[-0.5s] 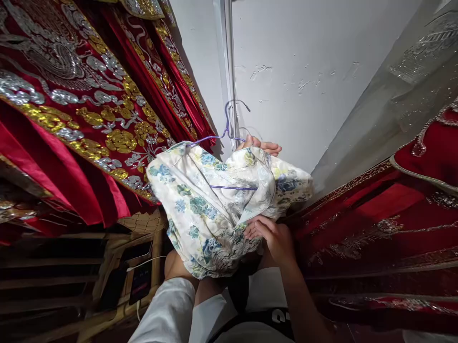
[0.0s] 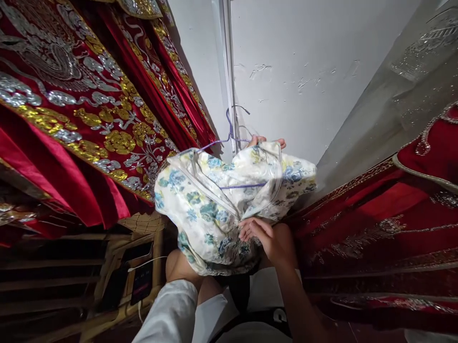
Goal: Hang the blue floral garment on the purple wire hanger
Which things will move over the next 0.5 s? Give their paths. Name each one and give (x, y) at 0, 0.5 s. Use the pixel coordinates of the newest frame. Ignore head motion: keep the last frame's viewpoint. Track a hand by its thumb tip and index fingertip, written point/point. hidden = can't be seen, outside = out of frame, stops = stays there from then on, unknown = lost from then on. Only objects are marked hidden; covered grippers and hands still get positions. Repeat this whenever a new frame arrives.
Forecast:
right hand: (247, 224)/(240, 228) (237, 224)/(239, 230)

